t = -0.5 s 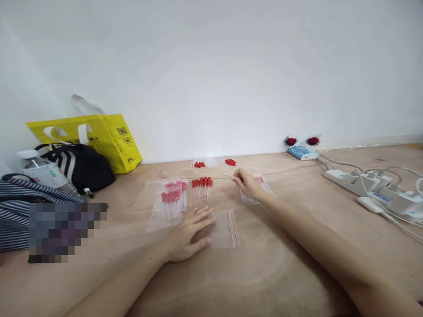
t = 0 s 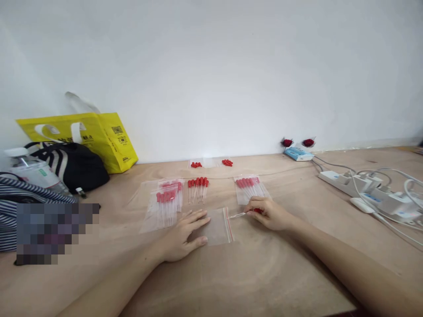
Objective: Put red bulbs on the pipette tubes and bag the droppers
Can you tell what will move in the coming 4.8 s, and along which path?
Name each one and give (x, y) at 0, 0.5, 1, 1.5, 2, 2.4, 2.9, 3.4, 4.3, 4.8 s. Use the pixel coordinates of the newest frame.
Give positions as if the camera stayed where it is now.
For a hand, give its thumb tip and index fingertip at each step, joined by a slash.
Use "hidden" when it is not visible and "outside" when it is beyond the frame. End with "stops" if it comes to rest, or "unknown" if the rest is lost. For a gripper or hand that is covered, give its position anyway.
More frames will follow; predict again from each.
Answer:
clear dropper with red bulb: (244, 214) (240, 219) (229, 220) (222, 224) (219, 229) stops
clear dropper with red bulb: hidden hidden hidden hidden hidden hidden hidden hidden (213, 190) (240, 189)
right hand: (251, 213)/(246, 215) (248, 220)/(239, 221) (234, 223)/(234, 221) (232, 223)/(234, 218) (230, 223)/(230, 223) (229, 222)/(231, 219) (229, 218)/(234, 222) (235, 202)/(236, 202) (207, 181)/(208, 181) (243, 174)/(244, 172)

